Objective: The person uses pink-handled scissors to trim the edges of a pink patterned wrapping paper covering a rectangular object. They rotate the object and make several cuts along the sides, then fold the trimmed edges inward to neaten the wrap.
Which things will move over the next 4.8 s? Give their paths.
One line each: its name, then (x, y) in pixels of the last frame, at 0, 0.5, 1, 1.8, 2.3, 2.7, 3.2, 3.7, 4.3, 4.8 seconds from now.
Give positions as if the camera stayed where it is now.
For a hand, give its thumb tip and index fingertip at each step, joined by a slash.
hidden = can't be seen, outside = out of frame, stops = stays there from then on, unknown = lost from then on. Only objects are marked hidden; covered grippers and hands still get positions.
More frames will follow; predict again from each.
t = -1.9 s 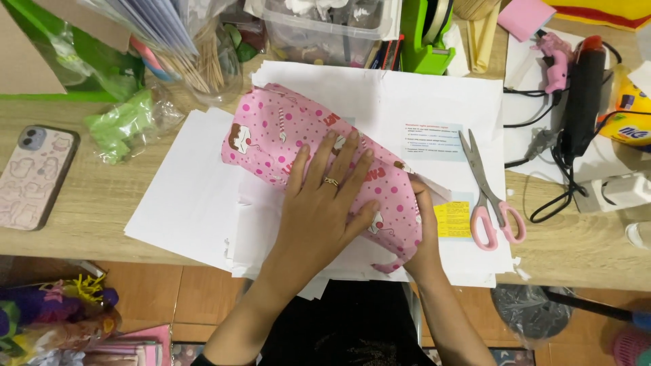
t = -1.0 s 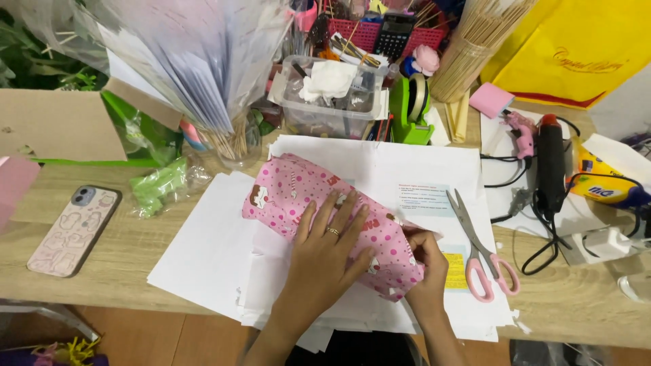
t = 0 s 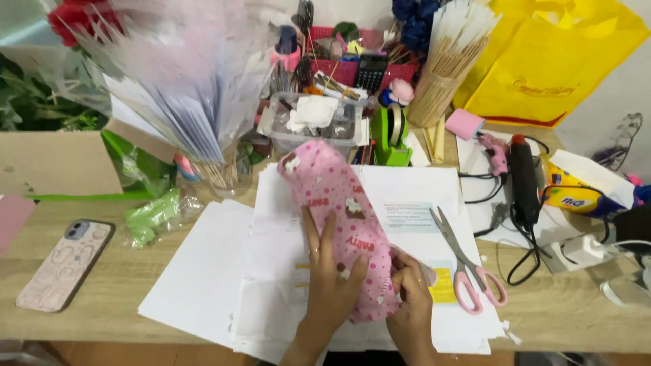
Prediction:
package wrapped in pink patterned paper: (344, 229) (344, 228) (341, 227) (336, 225) (337, 236) (337, 237) (334, 235) (330, 238) stops
pink-handled scissors: (463, 260) (463, 260) (462, 262) (502, 299) (448, 290) (447, 280) (427, 266) (426, 260) stops
left hand: (364, 254)/(332, 211) (362, 251)/(348, 216) (371, 254)/(358, 226) (384, 273)/(373, 236) (344, 238)/(339, 219) (346, 237)/(329, 207) (342, 237)/(327, 210) (340, 241)/(327, 227) (336, 247)/(330, 226) (337, 248)/(330, 229)
right hand: (388, 286)/(394, 296) (397, 312)/(391, 293) (461, 286)/(478, 271) (503, 348)/(503, 294) (474, 334)/(478, 299) (469, 317)/(468, 282) (450, 303)/(445, 270) (453, 301)/(455, 258) (453, 293)/(455, 256) (455, 293)/(455, 259)

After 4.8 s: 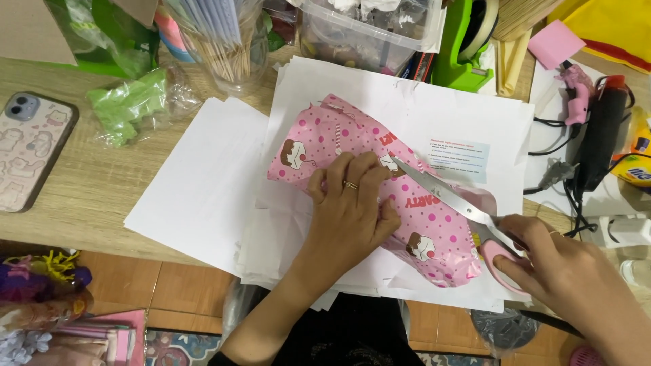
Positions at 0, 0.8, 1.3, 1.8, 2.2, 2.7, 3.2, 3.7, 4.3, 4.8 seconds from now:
pink-handled scissors: (476, 216) (471, 212) (473, 209) (465, 212) (494, 245) (448, 205) (494, 254) (468, 209) (438, 188) (430, 177)
left hand: (384, 200)/(382, 175) (382, 203)/(383, 187) (382, 203)/(381, 191) (383, 206)/(383, 194) (398, 210)/(389, 191) (398, 215)/(386, 200) (404, 218)/(385, 197) (396, 215)/(384, 200) stops
right hand: (500, 264)/(513, 229) (498, 258)/(516, 218) (493, 248)/(503, 214) (495, 254)/(498, 219) (507, 283)/(531, 256) (466, 246)/(489, 218) (508, 293)/(535, 283) (490, 251)/(512, 227) (462, 229)/(476, 193) (461, 221)/(474, 190)

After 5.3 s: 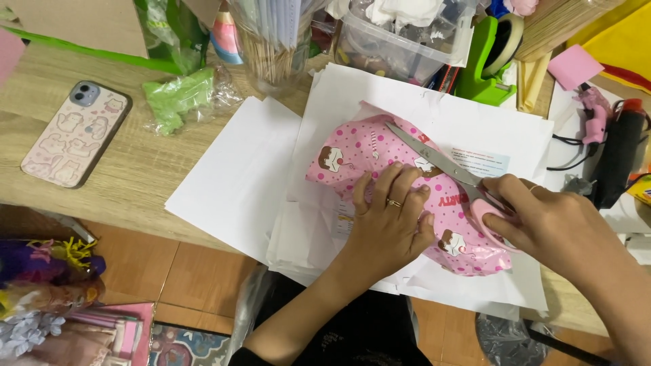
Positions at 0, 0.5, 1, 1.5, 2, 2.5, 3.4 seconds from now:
pink-handled scissors: (468, 179) (555, 213) (560, 239) (555, 254) (589, 255) stops
left hand: (427, 214)/(421, 197) (424, 214)/(421, 196) (425, 216)/(422, 199) (430, 216)/(424, 199) (430, 217)/(424, 199) (428, 218)/(422, 202) (414, 229)/(414, 202)
right hand: (488, 220)/(499, 193) (555, 244)/(558, 220) (555, 264)/(575, 256) (553, 278)/(566, 269) (519, 276)/(513, 234) (457, 203)/(441, 162) (475, 155)/(471, 155)

